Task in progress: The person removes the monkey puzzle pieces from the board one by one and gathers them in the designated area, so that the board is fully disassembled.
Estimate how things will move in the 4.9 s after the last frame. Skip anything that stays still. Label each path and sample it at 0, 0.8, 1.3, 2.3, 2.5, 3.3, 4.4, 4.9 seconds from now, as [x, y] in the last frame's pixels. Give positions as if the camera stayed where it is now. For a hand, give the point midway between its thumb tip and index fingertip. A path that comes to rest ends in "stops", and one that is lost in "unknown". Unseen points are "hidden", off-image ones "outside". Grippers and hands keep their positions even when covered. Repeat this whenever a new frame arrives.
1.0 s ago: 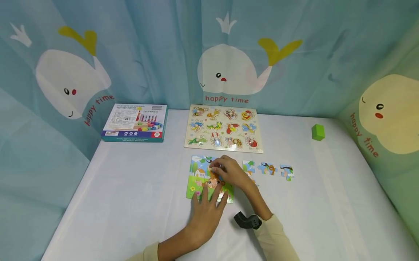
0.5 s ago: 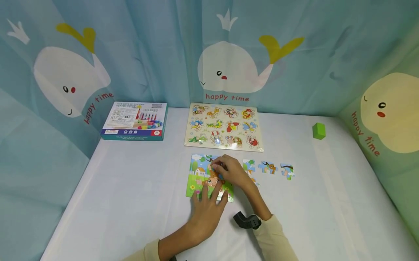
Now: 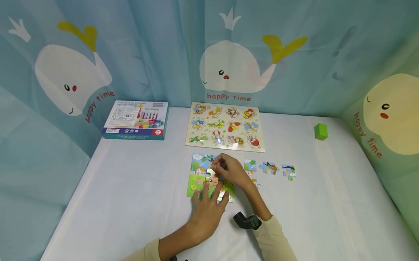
monkey face center puzzle piece: [211, 175] [213, 174] [214, 174] [271, 182] stops
left hand: [235, 203] [235, 202] [236, 202] [231, 196] [233, 197] [224, 197] [219, 197] [220, 198]
right hand: [221, 166] [220, 168] [222, 163] [281, 175] [283, 178] [280, 185] stops

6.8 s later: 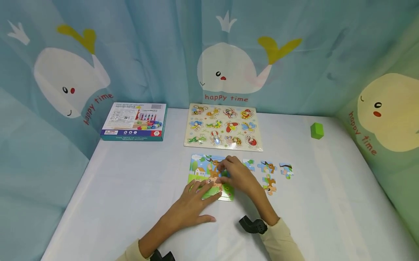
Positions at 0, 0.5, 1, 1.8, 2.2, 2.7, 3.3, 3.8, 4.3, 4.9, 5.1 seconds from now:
monkey eye and tree puzzle piece: [223, 177] [223, 177] [224, 176] [224, 178] [223, 178] [224, 178] [223, 177] [223, 178] [224, 176] [223, 176] [224, 169]
right hand: [227, 176] [226, 177] [226, 177] [228, 176] [232, 176] [235, 178] [234, 176] [232, 174] [233, 175] [234, 175] [235, 168]

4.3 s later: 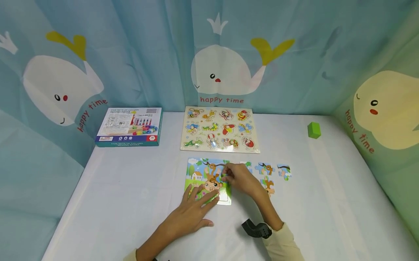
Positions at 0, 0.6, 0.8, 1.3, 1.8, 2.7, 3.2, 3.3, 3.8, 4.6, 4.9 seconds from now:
monkey eye and tree puzzle piece: [221, 180] [220, 179] [221, 172] [225, 171] [260, 170] [288, 186] stops
right hand: [230, 178] [231, 178] [232, 171] [236, 165] [272, 165] [303, 184] [303, 186] [303, 186] [299, 188] stops

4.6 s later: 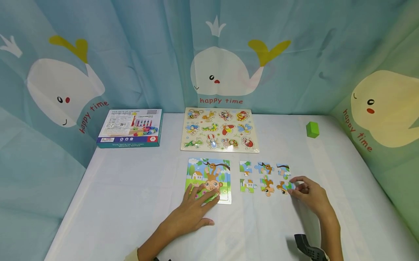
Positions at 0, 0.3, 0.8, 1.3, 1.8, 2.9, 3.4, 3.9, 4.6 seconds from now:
right hand: [298, 188] [299, 188] [299, 181] [250, 170] [207, 177] [204, 179] stops

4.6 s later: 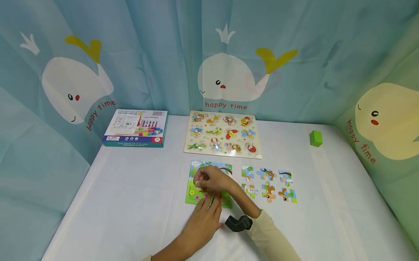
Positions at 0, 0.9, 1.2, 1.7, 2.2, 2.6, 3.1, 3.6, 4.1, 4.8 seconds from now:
green corner puzzle piece with flowers: [196, 191] [211, 178] [229, 184] [252, 203] [250, 207] [250, 211] [250, 211] stops
right hand: [204, 184] [219, 169] [237, 175] [262, 197] [262, 200] [262, 205] [262, 207] [261, 203] [236, 185] [216, 193]

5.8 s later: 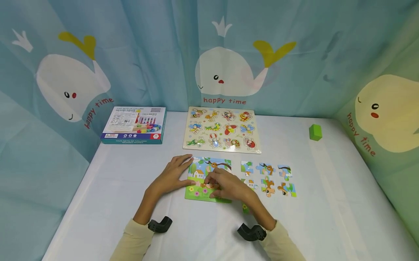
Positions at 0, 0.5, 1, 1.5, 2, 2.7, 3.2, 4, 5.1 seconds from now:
green edge puzzle piece with monkey chin: [207, 191] [207, 191] [206, 191] [206, 191] [206, 190] [210, 186] [235, 181] [268, 207] [271, 209]
right hand: [216, 191] [215, 191] [215, 191] [216, 191] [217, 191] [221, 183] [247, 178] [281, 202] [284, 205]

